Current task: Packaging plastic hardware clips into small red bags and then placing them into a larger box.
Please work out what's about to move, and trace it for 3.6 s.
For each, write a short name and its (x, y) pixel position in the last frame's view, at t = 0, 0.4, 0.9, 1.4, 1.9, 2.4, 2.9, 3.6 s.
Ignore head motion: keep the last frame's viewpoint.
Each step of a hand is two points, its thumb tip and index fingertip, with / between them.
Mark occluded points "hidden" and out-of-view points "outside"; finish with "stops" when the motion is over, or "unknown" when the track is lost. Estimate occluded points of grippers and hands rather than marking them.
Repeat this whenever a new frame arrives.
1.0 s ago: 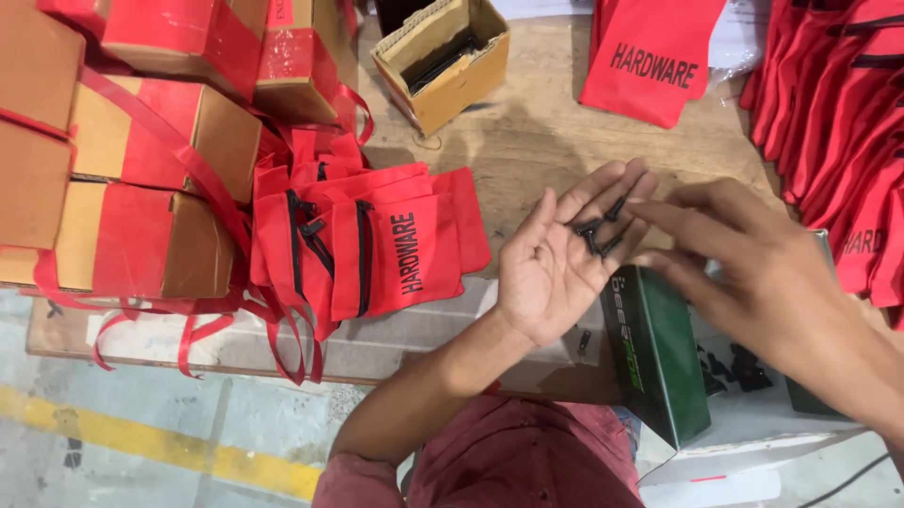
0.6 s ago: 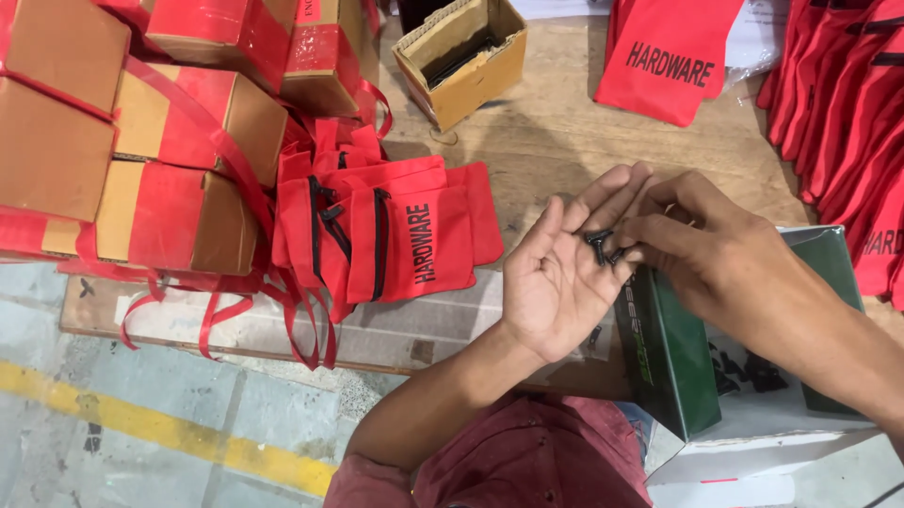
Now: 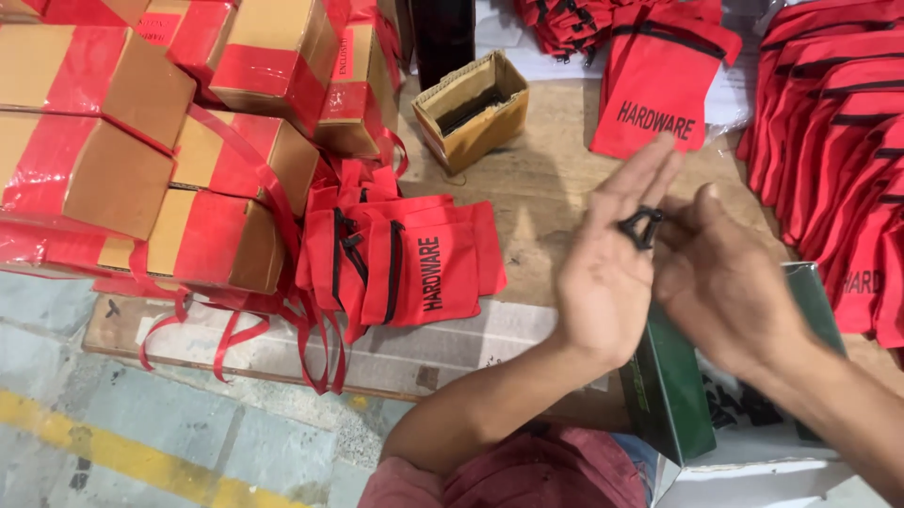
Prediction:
bunch of black plastic clips: (640, 227) (617, 235) (598, 241) hidden hidden hidden hidden (585, 251)
red HARDWARE zipper bag: (421, 271) (421, 271) (415, 281) (567, 247) (567, 257) (562, 232) (564, 240) (562, 241)
left hand: (593, 197)/(657, 144) (674, 264)/(660, 212) (371, 313)/(365, 304) (562, 293)/(537, 236) (587, 303)/(586, 282) (570, 295)/(578, 276) (565, 305)/(577, 283) (566, 287)/(568, 268)
right hand: (709, 193)/(659, 202) (657, 210)/(633, 206) (610, 237)/(592, 217) (636, 243)/(605, 236) (596, 281)/(570, 264) (571, 259)/(560, 264) (574, 253)/(564, 238) (585, 228)/(570, 238)

